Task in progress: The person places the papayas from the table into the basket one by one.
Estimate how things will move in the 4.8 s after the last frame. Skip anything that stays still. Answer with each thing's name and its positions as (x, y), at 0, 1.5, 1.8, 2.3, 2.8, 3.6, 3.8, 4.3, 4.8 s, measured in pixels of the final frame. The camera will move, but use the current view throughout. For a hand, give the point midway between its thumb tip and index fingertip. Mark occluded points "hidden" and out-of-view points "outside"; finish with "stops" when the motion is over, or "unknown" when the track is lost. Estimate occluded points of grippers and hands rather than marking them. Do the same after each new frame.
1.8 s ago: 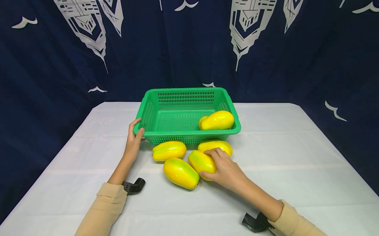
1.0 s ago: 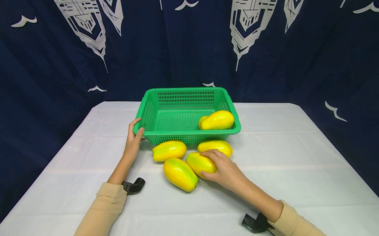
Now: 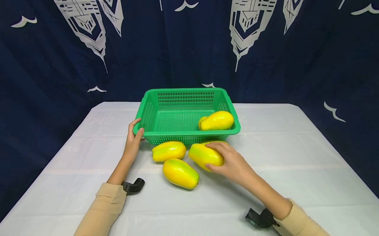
yellow-green papaya: (206, 157) (223, 137) (227, 134) (230, 130) (232, 125) (229, 120) (229, 119) (225, 115) (217, 120)
right hand: (210, 155) (229, 136) (232, 131) (237, 127) (240, 124) (238, 121) (238, 121) (234, 119) (228, 121)

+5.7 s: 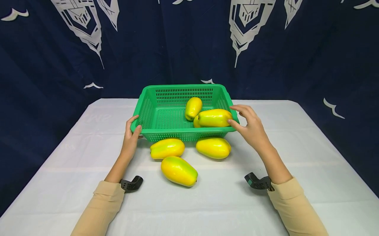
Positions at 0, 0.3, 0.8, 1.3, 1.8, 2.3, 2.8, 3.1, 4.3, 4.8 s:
yellow papaya: (213, 147) (213, 147) (213, 147) (213, 147) (213, 147) (213, 147) (213, 148) (212, 147) (211, 149) (208, 153)

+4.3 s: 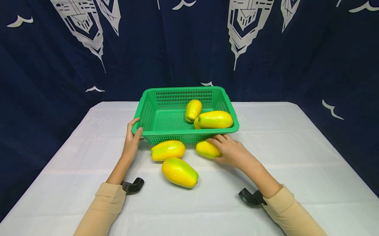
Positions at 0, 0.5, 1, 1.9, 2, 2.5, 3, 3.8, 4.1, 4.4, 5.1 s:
yellow papaya: (211, 150) (208, 155) (210, 150) (220, 135) (221, 134) (223, 129) (222, 124) (220, 116) (220, 115) (219, 115) (210, 124)
right hand: (215, 149) (213, 154) (215, 150) (227, 135) (227, 134) (229, 130) (228, 125) (225, 119) (226, 118) (225, 118) (223, 120)

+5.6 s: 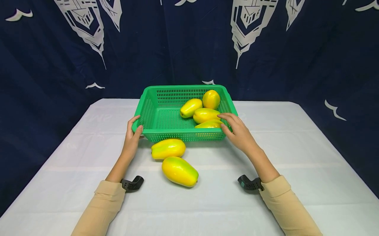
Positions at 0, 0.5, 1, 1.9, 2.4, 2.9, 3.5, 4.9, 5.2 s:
right hand: (223, 120) (224, 121) (222, 122) (202, 137) (190, 152) (184, 162) (181, 168) (180, 173) (179, 173)

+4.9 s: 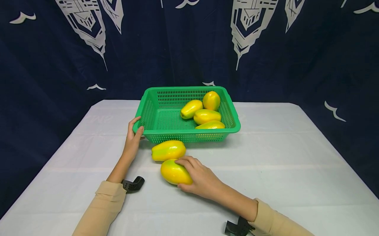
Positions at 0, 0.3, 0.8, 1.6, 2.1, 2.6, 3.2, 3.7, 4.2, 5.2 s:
plump yellow-green papaya: (178, 173) (177, 173) (177, 174) (178, 168) (185, 155) (196, 141) (207, 129) (214, 121) (217, 119) (220, 116)
right hand: (180, 174) (180, 174) (180, 175) (183, 168) (191, 157) (202, 142) (213, 131) (220, 123) (223, 121) (227, 118)

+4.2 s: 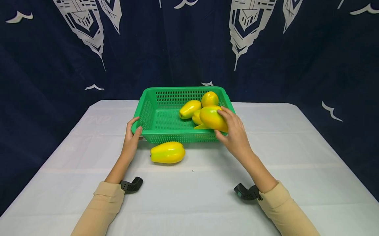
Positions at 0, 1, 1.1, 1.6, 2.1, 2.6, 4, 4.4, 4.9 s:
plump yellow-green papaya: (216, 119) (218, 116) (219, 116) (220, 113) (219, 111) stops
right hand: (222, 121) (226, 118) (227, 118) (227, 118) (229, 117) (226, 118) (206, 131) (199, 137) (192, 144)

